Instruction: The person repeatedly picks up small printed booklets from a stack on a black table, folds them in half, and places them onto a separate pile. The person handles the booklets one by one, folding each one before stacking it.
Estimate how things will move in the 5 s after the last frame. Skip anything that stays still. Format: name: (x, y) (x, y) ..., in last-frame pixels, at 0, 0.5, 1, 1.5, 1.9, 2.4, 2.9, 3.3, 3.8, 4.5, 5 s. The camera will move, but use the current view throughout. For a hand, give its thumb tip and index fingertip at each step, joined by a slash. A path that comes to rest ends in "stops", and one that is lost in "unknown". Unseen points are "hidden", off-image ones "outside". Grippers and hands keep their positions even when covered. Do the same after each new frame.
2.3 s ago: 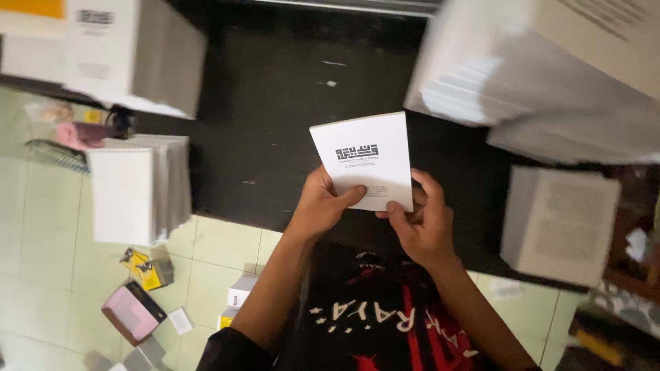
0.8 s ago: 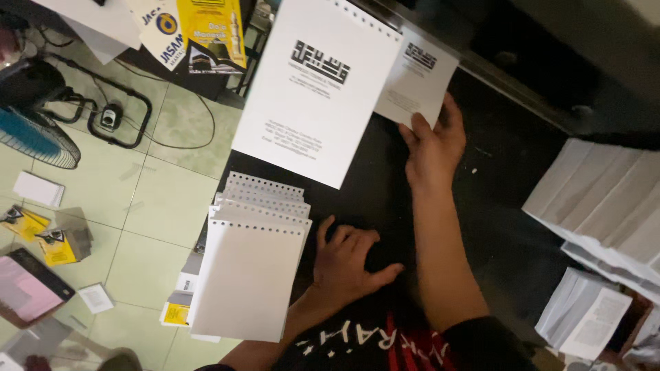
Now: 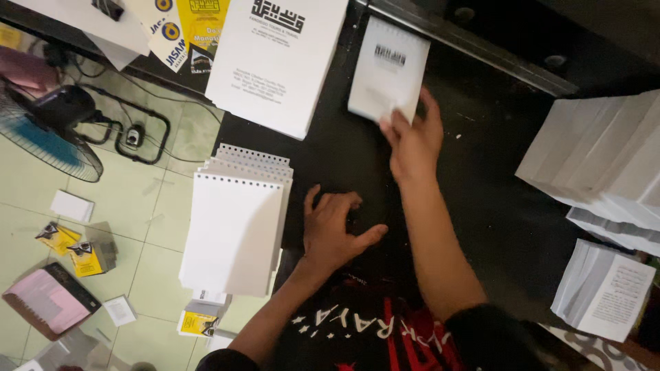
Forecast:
white booklet with black logo cover: (388, 72) (413, 236) (258, 254) (259, 207) (246, 240) stops
bunch of pages with Arabic text: (615, 297) (615, 297) (615, 297) (615, 297) (615, 297) (606, 293) (600, 289) (588, 288) (524, 274) (554, 296) (573, 314)
left hand: (388, 235)/(361, 207) (399, 302)/(421, 233) (318, 301)/(254, 284) (302, 259)/(249, 229) (505, 306)/(503, 269) (630, 312)/(608, 275) (617, 305)/(606, 280) (594, 306)/(597, 286) (559, 297)/(572, 281) (578, 313)/(585, 288) (615, 330)/(634, 311)
right hand: (396, 117)/(423, 97) (439, 284)/(454, 233) (414, 242)/(408, 234) (418, 252)/(415, 244) outside/(523, 364) (658, 341)/outside (654, 339)/outside (659, 341)/outside (551, 295)/(575, 275) (628, 352)/(609, 327) (643, 355)/(621, 333)

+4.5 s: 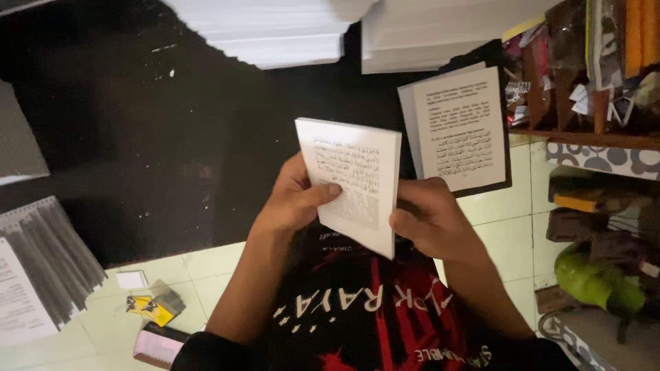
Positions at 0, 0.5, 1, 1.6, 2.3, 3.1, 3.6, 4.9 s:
bunch of pages with Arabic text: (351, 183) (397, 190) (343, 174) (266, 201) (284, 180) (86, 94) (52, 46) (57, 41)
bunch of printed text pages: hidden hidden (482, 152) (482, 130) stops
left hand: (343, 196)/(344, 163) (381, 196)/(405, 158) (337, 194)/(340, 166) (284, 204)/(270, 203) (279, 185)/(263, 178) (127, 215)/(104, 211) (141, 224)/(119, 212) (130, 227)/(125, 216)
right hand: (388, 218)/(370, 197) (433, 207)/(414, 190) (538, 165)/(535, 171) (300, 202)/(294, 171) (281, 179)/(293, 174) (123, 129)/(134, 85) (81, 78)/(90, 42) (79, 73)/(88, 34)

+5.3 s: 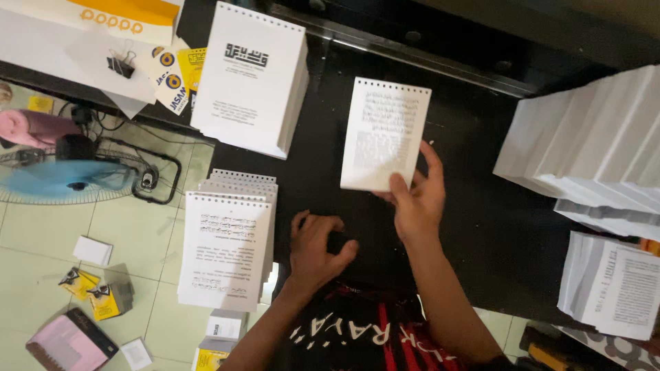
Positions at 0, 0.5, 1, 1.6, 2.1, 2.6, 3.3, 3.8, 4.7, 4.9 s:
bunch of pages with Arabic text: (385, 136) (382, 221) (310, 301) (214, 235) (198, 250) stops
bunch of printed text pages: (629, 292) (629, 292) (629, 292) (629, 292) (629, 292) (629, 292) (601, 291) (578, 286) (522, 280) (527, 284)
left hand: (358, 247)/(345, 232) (320, 267)/(371, 223) outside/(289, 334) (248, 284)/(187, 264) (362, 282)/(335, 253) (594, 310)/(571, 272) (609, 306)/(594, 281) (571, 294)/(566, 278) (556, 296)/(552, 283) (556, 299)/(552, 288)
right hand: (393, 182)/(425, 151) (408, 272)/(434, 226) (377, 259)/(372, 220) (359, 218)/(361, 206) (444, 318)/(437, 306) outside (642, 343)/outside (645, 339)/outside (544, 295)/(569, 278) (546, 293)/(562, 281)

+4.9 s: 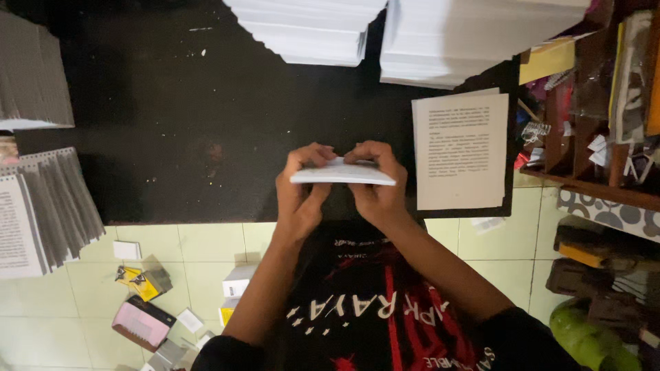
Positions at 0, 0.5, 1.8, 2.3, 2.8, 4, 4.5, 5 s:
bunch of printed text pages: (342, 174) (342, 161) (99, 29) (98, 13) (97, 12) outside (4, 213) (9, 200)
left hand: (333, 181)/(325, 170) (330, 164)/(320, 165) (139, 182)/(114, 162) (115, 179)/(104, 162) (118, 177)/(104, 161) outside (42, 227)/outside (57, 202)/outside
right hand: (350, 178)/(358, 158) (351, 166)/(356, 161) (108, 64)/(130, 33) (104, 42)/(117, 13) (105, 42)/(116, 14) (61, 233)/(52, 197) unknown

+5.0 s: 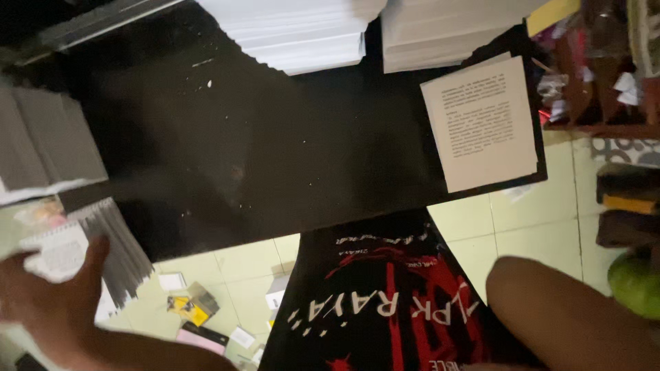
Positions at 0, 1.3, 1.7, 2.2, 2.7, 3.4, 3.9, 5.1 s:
bunch of printed text pages: (60, 258) (75, 280) stops
bunch of printed text pages: (483, 124) (482, 127) (439, 134) (370, 168) (385, 187) (361, 169) (183, 148) (134, 63)
left hand: (104, 251)/(39, 260) (458, 157)/(446, 134) (420, 167)/(413, 148) (361, 191)/(355, 171) (361, 189)/(350, 188) (316, 195)/(310, 191) (166, 208)/(152, 200) (165, 236)/(150, 223)

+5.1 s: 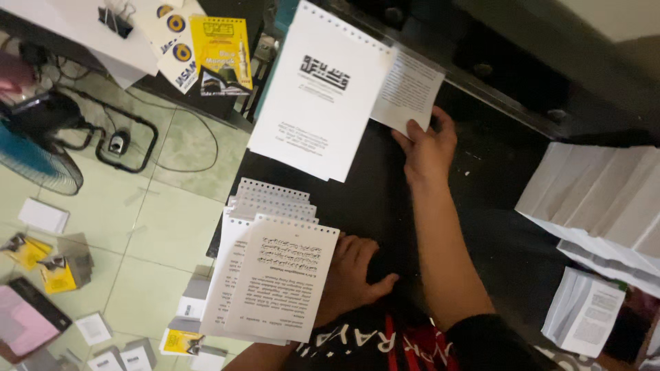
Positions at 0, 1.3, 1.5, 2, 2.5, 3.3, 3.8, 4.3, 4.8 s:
bunch of printed text pages: (408, 93) (451, 254) (452, 276) (293, 285) (290, 256) stops
bunch of pages with Arabic heading: (595, 317) (595, 317) (595, 317) (595, 317) (595, 317) (595, 317) (589, 312) (591, 312) (582, 308)
left hand: (395, 280)/(378, 256) (433, 301)/(454, 262) (462, 359)/(480, 277) (359, 348)/(301, 340) (415, 346)/(371, 318) (618, 355)/(597, 313) (604, 341)/(589, 308) (594, 334)/(585, 307) (582, 327)/(572, 308)
right hand: (411, 129)/(431, 115) (485, 305)/(505, 267) (484, 328)/(496, 285) (433, 264)/(428, 253) (461, 297)/(456, 280) (640, 360)/(644, 349) (631, 358)/(642, 349) (630, 359)/(646, 352) (625, 359)/(641, 348)

